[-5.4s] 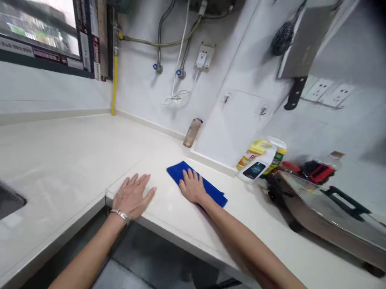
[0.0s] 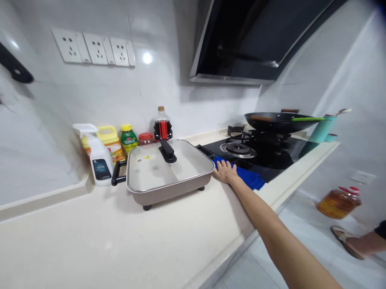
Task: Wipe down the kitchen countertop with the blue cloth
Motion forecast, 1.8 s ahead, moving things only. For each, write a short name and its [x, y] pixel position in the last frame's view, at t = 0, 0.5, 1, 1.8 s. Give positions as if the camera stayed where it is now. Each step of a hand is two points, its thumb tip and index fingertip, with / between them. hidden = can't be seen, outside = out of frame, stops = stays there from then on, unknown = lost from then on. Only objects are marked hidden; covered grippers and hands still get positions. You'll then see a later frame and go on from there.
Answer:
blue cloth: [239, 173] [253, 199] [211, 244] [82, 241]
right hand: [214, 169]/[218, 162] [233, 197]/[230, 183] [201, 256]/[194, 227] [51, 250]/[67, 223]

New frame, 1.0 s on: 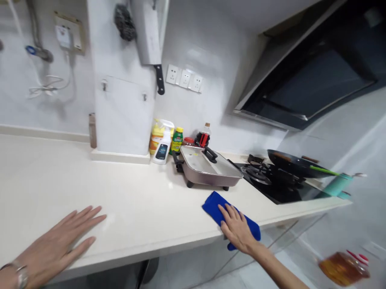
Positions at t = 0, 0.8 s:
blue cloth: [232, 219] [149, 187]
left hand: [95, 239]/[106, 216] [90, 247]/[103, 223]
right hand: [223, 223]/[220, 207] [132, 185]/[137, 174]

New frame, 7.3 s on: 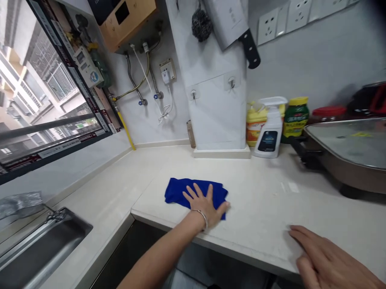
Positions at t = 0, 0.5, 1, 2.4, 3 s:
blue cloth: [196, 195] [230, 218] [214, 205] outside outside
left hand: [230, 205]/[210, 186] [222, 205]/[219, 190] [217, 202]/[216, 188] [333, 287]/[339, 245] [206, 162]/[209, 162]
right hand: [301, 257]/[288, 231] [303, 252]/[290, 227] [240, 214]/[231, 199] [384, 273]/[355, 231] outside

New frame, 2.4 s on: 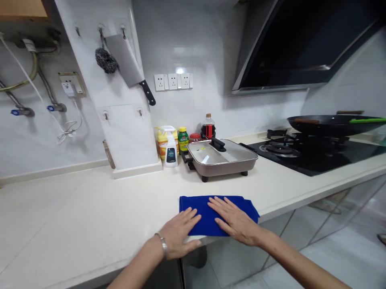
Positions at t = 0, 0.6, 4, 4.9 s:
blue cloth: [217, 214] [265, 191] [148, 246] [181, 234]
left hand: [199, 248]/[200, 218] [119, 187]/[125, 186] [134, 230]/[138, 222] [186, 245]/[174, 218]
right hand: [214, 223]/[206, 206] [256, 190]/[256, 182] [125, 277]/[131, 245] [183, 255]/[174, 236]

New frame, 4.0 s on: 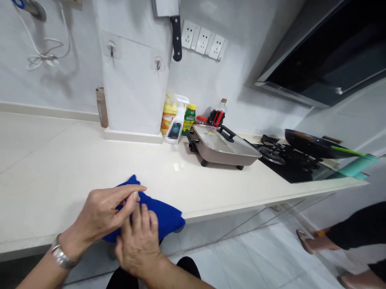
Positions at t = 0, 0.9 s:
blue cloth: [144, 213] [181, 208]
left hand: [137, 196]/[140, 188] [185, 219]/[173, 191]
right hand: [115, 238]/[125, 209] [180, 227]/[174, 208]

